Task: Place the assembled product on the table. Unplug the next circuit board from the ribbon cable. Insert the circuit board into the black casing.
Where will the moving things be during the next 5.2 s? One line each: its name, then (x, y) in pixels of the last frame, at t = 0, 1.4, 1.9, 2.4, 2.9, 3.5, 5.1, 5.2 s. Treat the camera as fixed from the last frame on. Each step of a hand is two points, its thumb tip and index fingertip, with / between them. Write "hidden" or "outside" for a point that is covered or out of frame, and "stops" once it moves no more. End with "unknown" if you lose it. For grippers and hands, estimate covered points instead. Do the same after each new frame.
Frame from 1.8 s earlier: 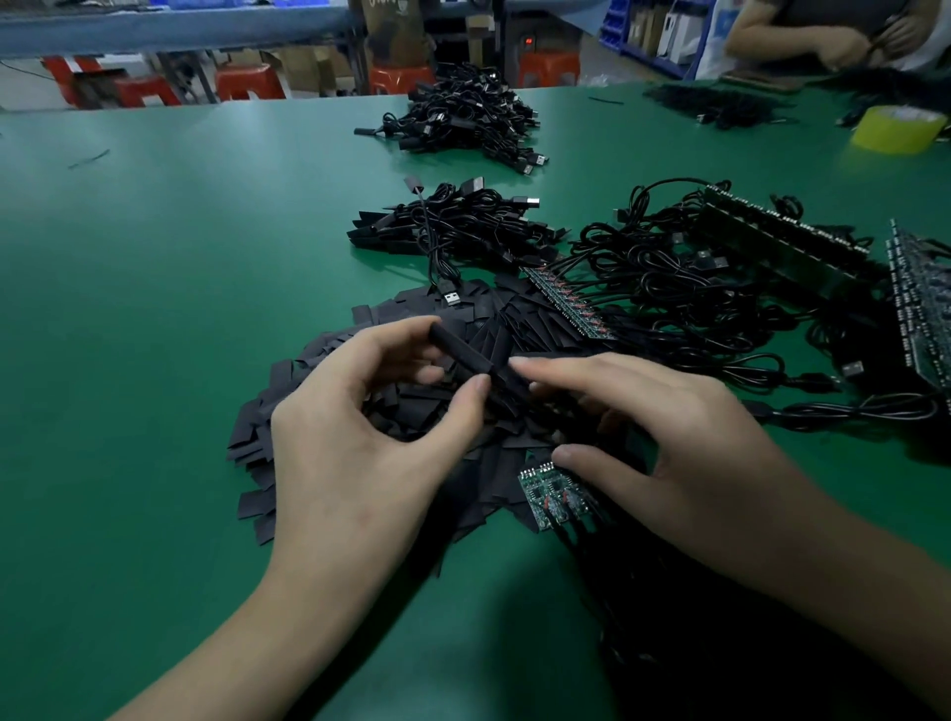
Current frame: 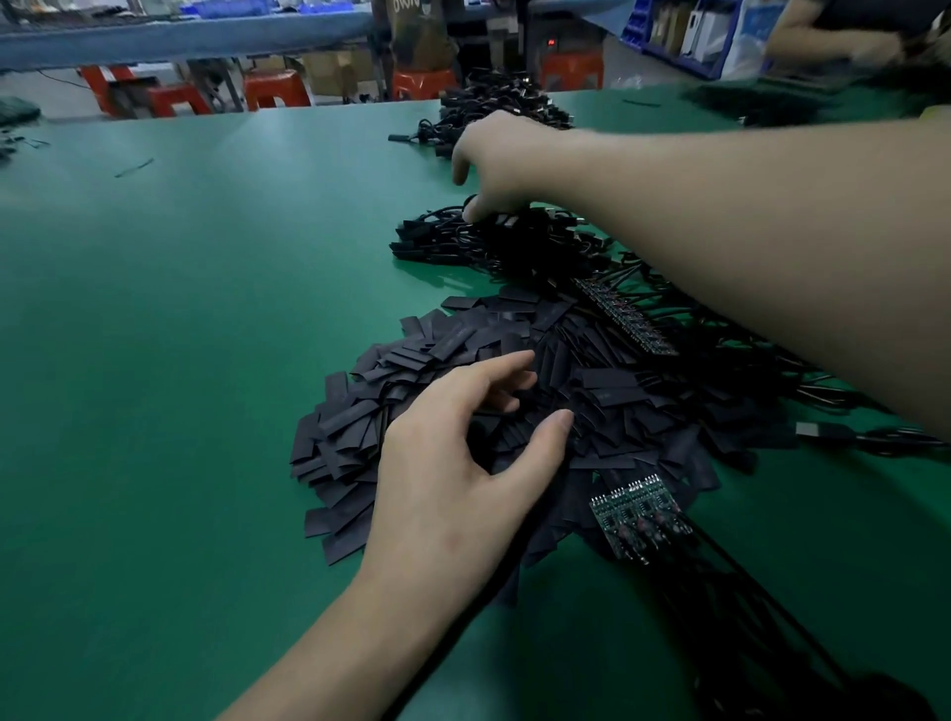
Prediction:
small green circuit board with cable: (611, 528) (611, 467) (605, 455) (716, 337) outside (609, 426) (613, 456) (615, 455)
small green circuit board with cable: (630, 522) (638, 464) (655, 456) (670, 498) stops
joined pair of green circuit boards with cables: (658, 514) (674, 457) (689, 448) (693, 494) stops
left hand: (564, 416)/(539, 354) (642, 500)/(622, 507) (629, 472)/(617, 492) (595, 403)/(586, 420) (583, 627)/(515, 513) (622, 485)/(592, 467) unknown
right hand: (472, 203)/(468, 179) (626, 478)/(621, 464) (646, 467)/(641, 452) (684, 409)/(669, 440) outside/(921, 218) (609, 451)/(604, 465) (628, 444)/(646, 499) (628, 446)/(646, 501)

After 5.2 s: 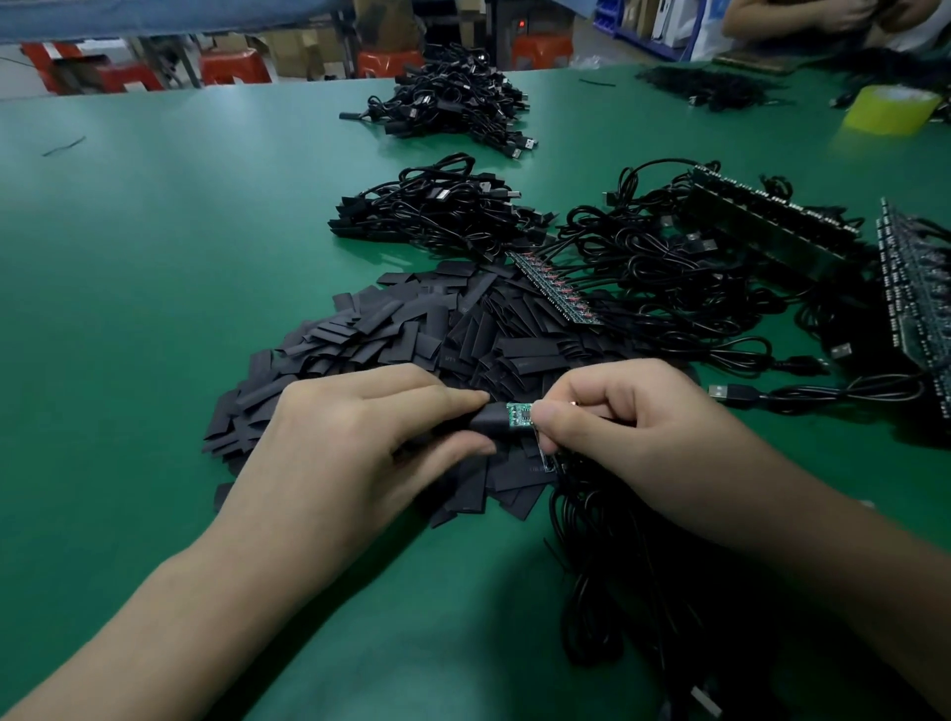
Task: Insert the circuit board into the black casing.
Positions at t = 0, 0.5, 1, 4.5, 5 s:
small green circuit board with cable: (520, 416) (517, 433) (518, 409) (499, 401) (496, 376)
flat black sleeve casing: hidden (492, 439) (477, 419) (484, 401) (491, 371)
right hand: (529, 405)/(547, 458) (521, 428)/(542, 470) (544, 404)/(547, 395) (530, 411)/(514, 405) (533, 405)/(506, 380)

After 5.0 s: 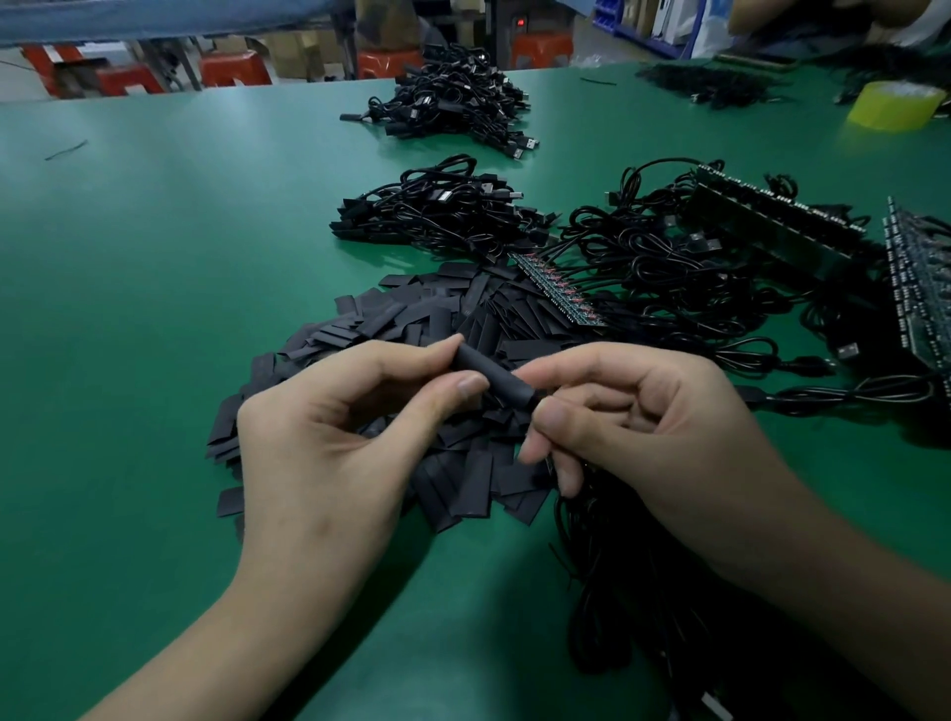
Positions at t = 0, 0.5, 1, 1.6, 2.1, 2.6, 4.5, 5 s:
small green circuit board with cable: (501, 379) (502, 382) (503, 381) (516, 403) (520, 412) stops
flat black sleeve casing: (495, 375) (498, 377) (500, 378) (513, 400) (517, 409) (517, 412) (508, 408) (509, 408)
left hand: (439, 373)/(403, 315) (473, 386)/(471, 356) (528, 419)/(480, 342) (540, 438)/(506, 382) (541, 452)/(507, 383) (532, 453)/(507, 388) unknown
right hand: (538, 410)/(511, 385) (538, 418)/(512, 387) (541, 412)/(520, 395) (542, 416)/(532, 412) (559, 429)/(559, 441) (549, 420)/(545, 426) (526, 453)/(529, 452) (558, 425)/(547, 427)

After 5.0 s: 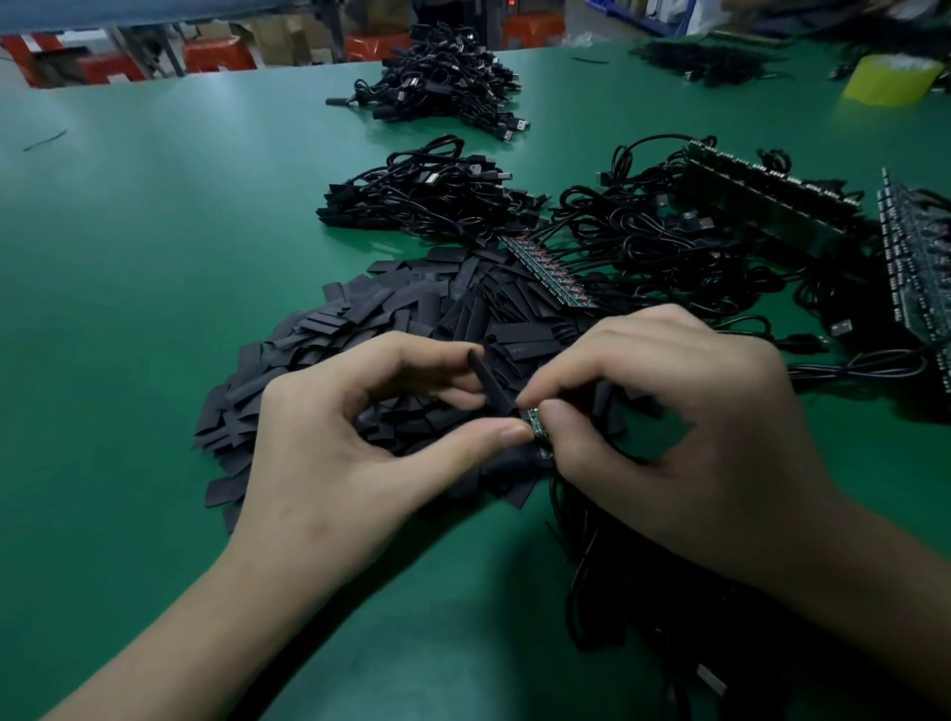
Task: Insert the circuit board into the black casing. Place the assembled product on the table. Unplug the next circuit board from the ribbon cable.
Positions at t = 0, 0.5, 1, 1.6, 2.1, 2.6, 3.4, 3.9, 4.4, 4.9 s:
small green circuit board with cable: (498, 389) (423, 332) (351, 95) (272, 216) stops
flat black sleeve casing: (492, 384) (420, 331) (347, 95) (272, 216) stops
small green circuit board with cable: hidden hidden (536, 428) (536, 428) (540, 413) (493, 402) (441, 359) (600, 186) (543, 292) (515, 325)
flat black sleeve casing: hidden hidden hidden hidden hidden hidden hidden hidden (428, 325) (482, 385)
joined pair of green circuit boards with cables: hidden hidden (566, 423) (566, 423) (570, 398) (531, 390) (529, 419) (527, 440) stops
left hand: (522, 422)/(487, 357) (456, 348)/(416, 324) (484, 372)/(447, 323) (445, 360)/(451, 340) (507, 405)/(512, 386) (513, 437)/(497, 437) (484, 392)/(446, 387) (408, 351)/(397, 326) (392, 315)/(398, 326) (483, 398)/(481, 349)
right hand: (547, 404)/(535, 407) (529, 412)/(519, 396) (432, 99)/(422, 90) (457, 305)/(477, 305) (537, 415)/(550, 391) (507, 409)/(512, 402) (489, 425)/(478, 387) (627, 217)/(618, 278) (535, 343)/(550, 367) (509, 385)/(514, 414)

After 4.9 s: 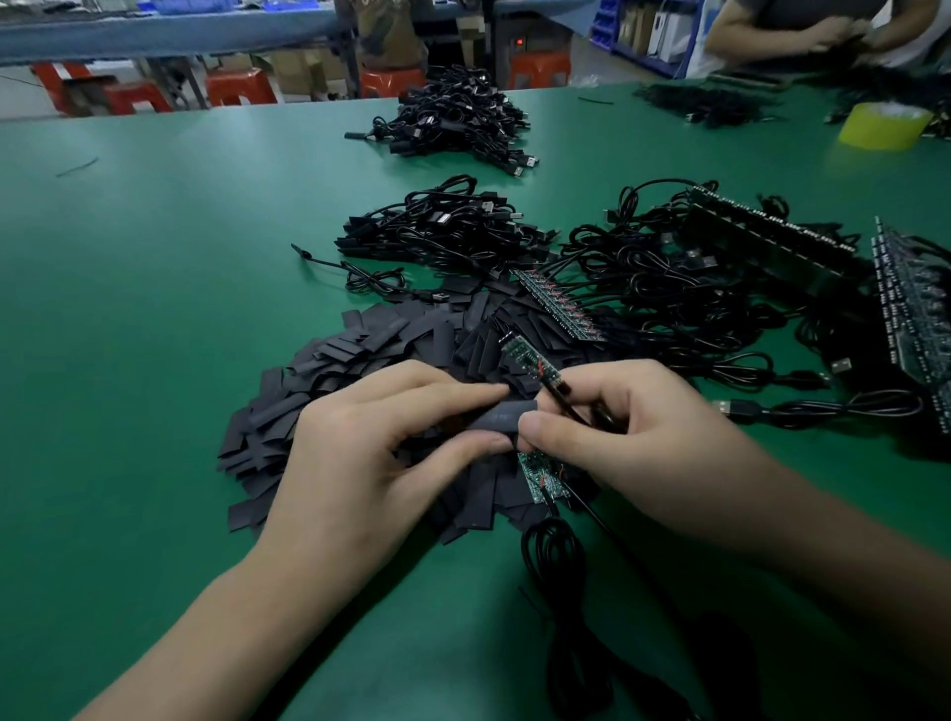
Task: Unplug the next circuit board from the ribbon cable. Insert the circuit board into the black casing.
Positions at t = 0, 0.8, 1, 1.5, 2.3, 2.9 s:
small green circuit board with cable: (530, 363) (528, 389) (528, 399) (536, 456) (541, 458) (526, 423)
flat black sleeve casing: (498, 418) (475, 397) (475, 398) (493, 451) (505, 463) (479, 429)
left hand: (499, 431)/(497, 383) (470, 409)/(468, 387) (470, 411)/(468, 391) (487, 457)/(493, 420) (518, 474)/(516, 436) (507, 444)/(507, 408)
right hand: (524, 419)/(527, 446) (548, 396)/(598, 455) (547, 407)/(603, 462) (546, 455)/(614, 492) (549, 454)/(599, 504) (547, 423)/(551, 412)

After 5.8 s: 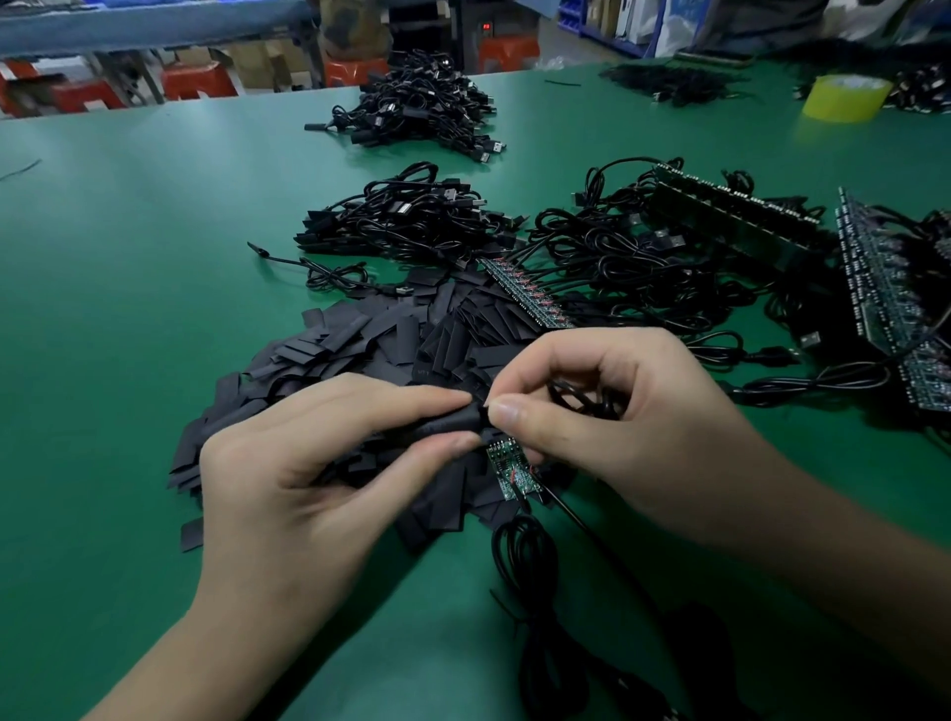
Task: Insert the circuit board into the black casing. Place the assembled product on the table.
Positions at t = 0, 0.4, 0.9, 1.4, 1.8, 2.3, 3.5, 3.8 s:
small green circuit board with cable: (458, 421) (453, 399) (449, 372) (443, 364) (372, 335) (322, 167) hidden hidden
flat black sleeve casing: (443, 422) (440, 399) (445, 368) (439, 360) (369, 332) (319, 167) hidden hidden
joined pair of green circuit boards with cables: (514, 468) (514, 468) (514, 468) (514, 468) (514, 468) (514, 468) (494, 438) (487, 429)
right hand: (489, 409)/(494, 426) (493, 398)/(493, 411) (490, 400)/(485, 420) (479, 409)/(478, 408) (476, 458)/(474, 415) (376, 166)/(373, 134) (492, 441)/(503, 425) (480, 436)/(491, 426)

